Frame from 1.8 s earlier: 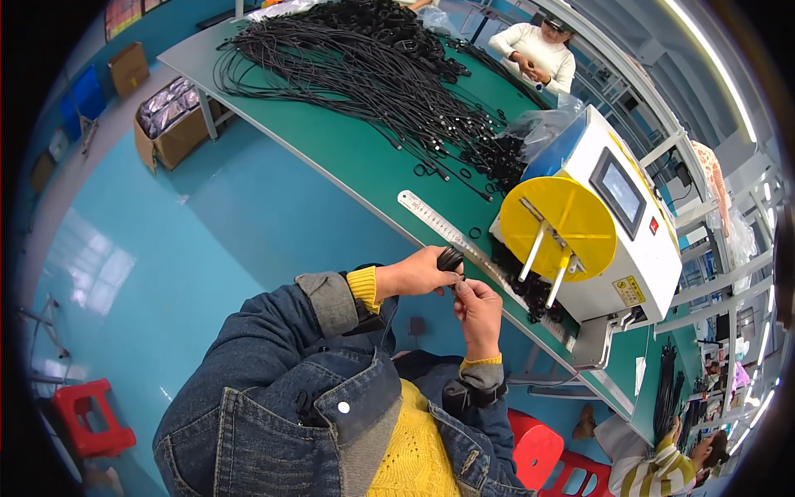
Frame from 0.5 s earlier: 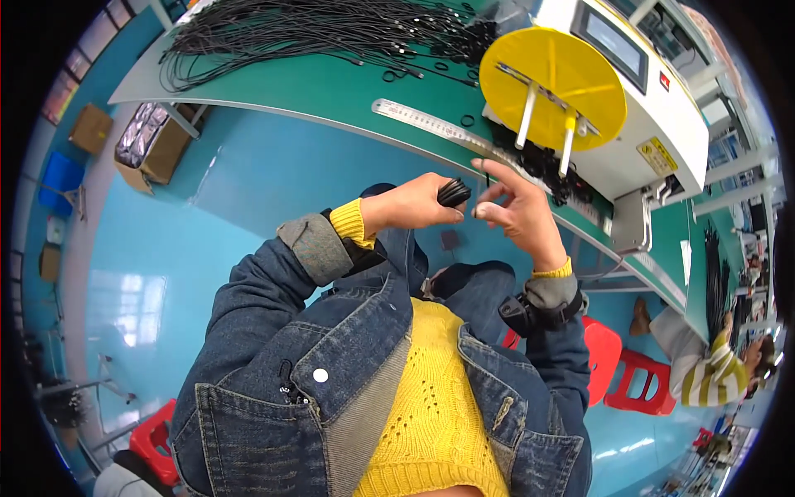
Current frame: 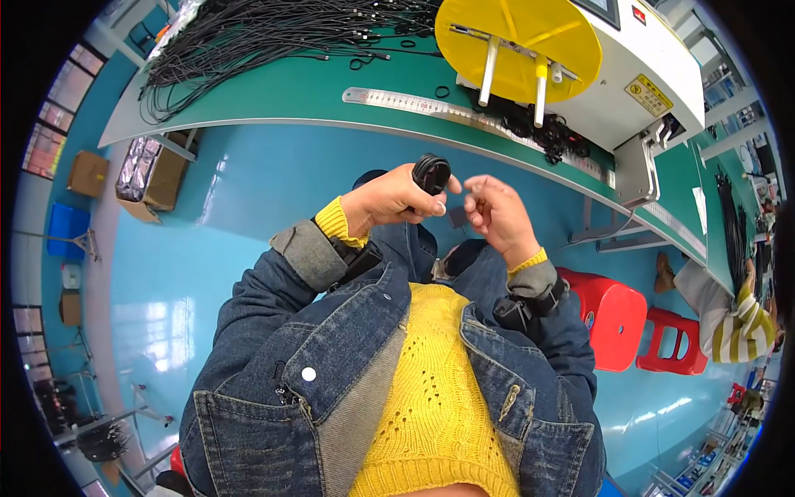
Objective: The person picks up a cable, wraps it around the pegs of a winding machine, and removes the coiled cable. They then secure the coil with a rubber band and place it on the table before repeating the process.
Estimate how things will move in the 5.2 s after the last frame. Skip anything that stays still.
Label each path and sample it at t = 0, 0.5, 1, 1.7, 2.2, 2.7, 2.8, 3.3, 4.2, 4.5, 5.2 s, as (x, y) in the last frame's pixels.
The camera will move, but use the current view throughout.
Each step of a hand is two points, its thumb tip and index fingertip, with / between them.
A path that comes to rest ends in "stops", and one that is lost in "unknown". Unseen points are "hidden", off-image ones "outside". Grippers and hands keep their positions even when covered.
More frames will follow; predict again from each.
black cable: hidden hidden hidden (279, 43) (234, 93) (315, 169) (321, 161) (297, 127) (285, 119) (281, 116) (293, 114)
left hand: (441, 210)/(454, 192) (433, 238)/(430, 233) (261, 12)/(268, 15) (292, 45)/(292, 40) (321, 114)/(327, 100) (433, 233)/(433, 225) (447, 230)/(447, 225) (493, 88)/(500, 76) (490, 59)/(489, 54) (491, 50)/(491, 49) (478, 51)/(480, 50)
right hand: (476, 183)/(467, 186) (413, 206)/(429, 206) (446, 233)/(446, 245) (448, 237)/(451, 244) (480, 182)/(471, 172) (523, 258)/(513, 242) (535, 244)/(527, 227) (558, 140)/(563, 124) (548, 95)/(549, 93) (550, 87)/(551, 95) (527, 184)/(531, 197)

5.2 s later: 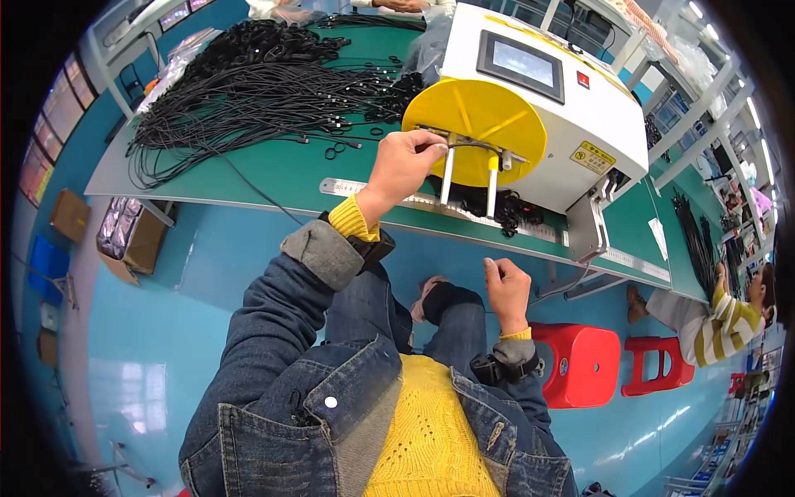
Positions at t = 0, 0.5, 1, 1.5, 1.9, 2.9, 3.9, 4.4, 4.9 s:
black cable: (281, 209) (463, 173) (471, 185) (487, 187) (490, 185) (477, 185) (483, 187) (489, 189) (489, 234)
left hand: (441, 148)/(443, 145) (442, 174)/(443, 156) (442, 193)/(447, 165) (469, 210)/(466, 174) (471, 200)/(463, 161) (461, 195)/(452, 141) (465, 189)/(461, 145) (473, 199)/(467, 178) (470, 241)/(459, 228)
right hand: (488, 260)/(492, 271) (481, 272)/(485, 280) (480, 255)/(483, 262) (480, 205)/(481, 219) (488, 196)/(485, 212) (477, 204)/(484, 203) (470, 192)/(506, 159) (481, 191)/(499, 178) (476, 231)/(491, 226)

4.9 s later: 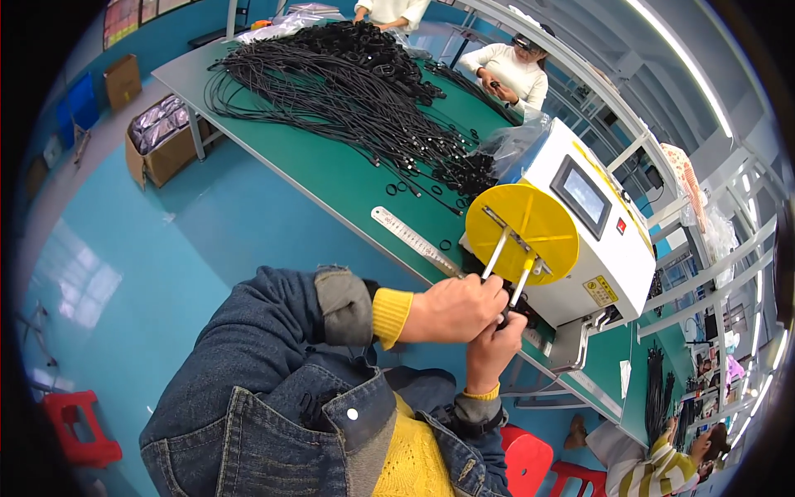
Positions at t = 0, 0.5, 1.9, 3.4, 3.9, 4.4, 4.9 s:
black cable: (503, 318) (422, 348) (414, 358) (382, 321) (381, 262) (410, 303) (417, 328)
black rubber band: (445, 245) (445, 245) (445, 245) (445, 245) (445, 235) (427, 320) (453, 341)
left hand: (488, 317)/(484, 304) (433, 364)/(429, 358) (410, 382)/(396, 380) (384, 343)/(376, 341) (386, 282)/(389, 280) (418, 325)/(417, 319) (418, 354)/(416, 342)
right hand: (492, 311)/(505, 313) (416, 350)/(423, 341) (415, 356)/(417, 348) (385, 321)/(389, 305) (439, 240)/(445, 241) (429, 320)/(421, 327) (441, 352)/(443, 336)

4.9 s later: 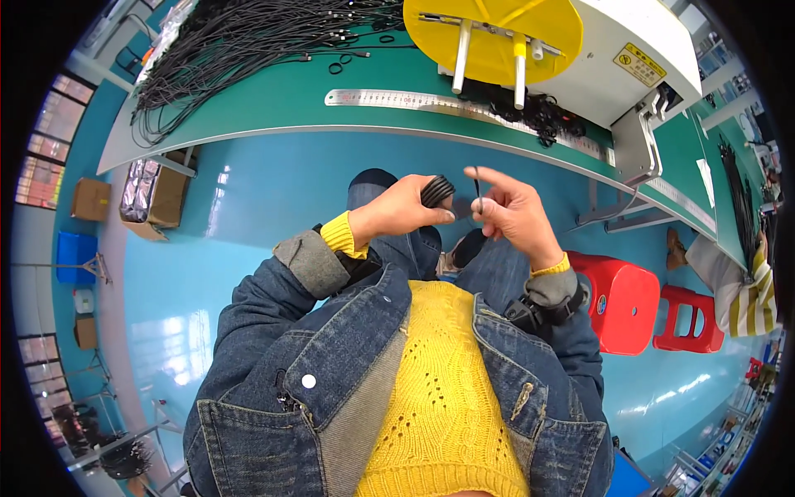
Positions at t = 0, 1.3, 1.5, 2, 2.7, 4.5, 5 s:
black cable: hidden hidden hidden hidden (250, 66) (271, 98) (276, 95)
left hand: (450, 220)/(443, 208) (431, 232)/(425, 226) (418, 255)/(407, 262) (251, 60)/(246, 47) (250, 48)/(245, 49) (272, 101)/(270, 102) (285, 90)/(281, 94)
right hand: (472, 208)/(467, 187) (400, 208)/(416, 207) (426, 222)/(429, 240) (454, 249)/(457, 259) (459, 258)/(458, 265) unknown

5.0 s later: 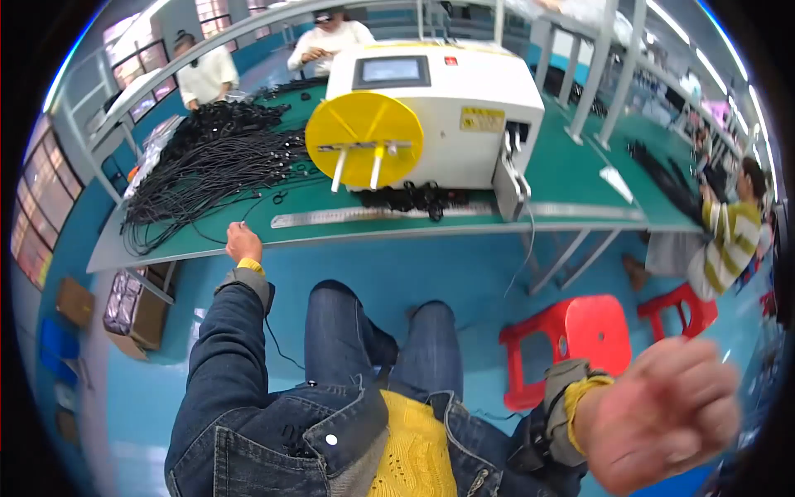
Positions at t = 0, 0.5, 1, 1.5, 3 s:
black cable: (236, 226) (227, 242) (163, 152) (179, 325) (212, 250)
left hand: (243, 222)/(240, 225) (240, 223)/(239, 225) (160, 172)/(165, 173) (245, 331)/(240, 320) (350, 162)/(350, 160)

